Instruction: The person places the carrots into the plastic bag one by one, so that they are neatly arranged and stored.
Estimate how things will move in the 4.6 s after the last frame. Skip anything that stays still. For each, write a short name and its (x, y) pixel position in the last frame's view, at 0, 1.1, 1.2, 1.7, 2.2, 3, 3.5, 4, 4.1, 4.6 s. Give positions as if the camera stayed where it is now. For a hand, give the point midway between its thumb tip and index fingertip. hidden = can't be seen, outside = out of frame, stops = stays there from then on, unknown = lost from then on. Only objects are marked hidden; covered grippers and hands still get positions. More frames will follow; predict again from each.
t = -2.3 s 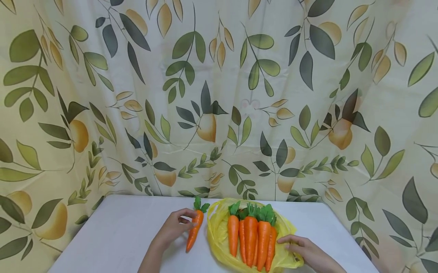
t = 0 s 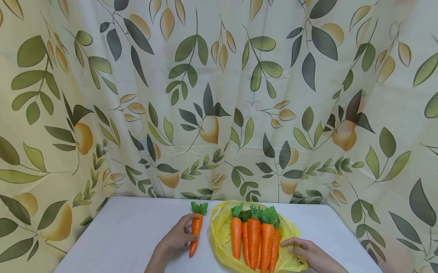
orange carrot with green leaves: (196, 231) (194, 234) (193, 233) (191, 229) (193, 224) (201, 213) (210, 211) (225, 216) (228, 217) (238, 225)
left hand: (208, 227) (205, 227) (205, 226) (203, 221) (205, 217) (212, 206) (223, 204) (237, 208) (239, 210) (250, 218)

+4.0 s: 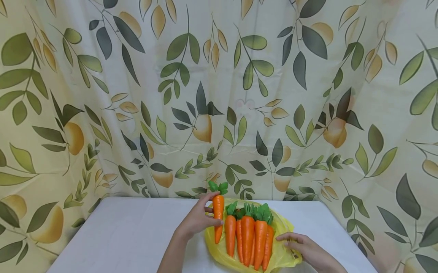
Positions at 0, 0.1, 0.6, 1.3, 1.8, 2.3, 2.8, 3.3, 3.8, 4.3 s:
orange carrot with green leaves: (218, 214) (222, 216) (232, 223) (236, 229) stops
left hand: (230, 206) (233, 208) (243, 216) (248, 221) (248, 223) (247, 224) (247, 223) (244, 219) (241, 216) (221, 211)

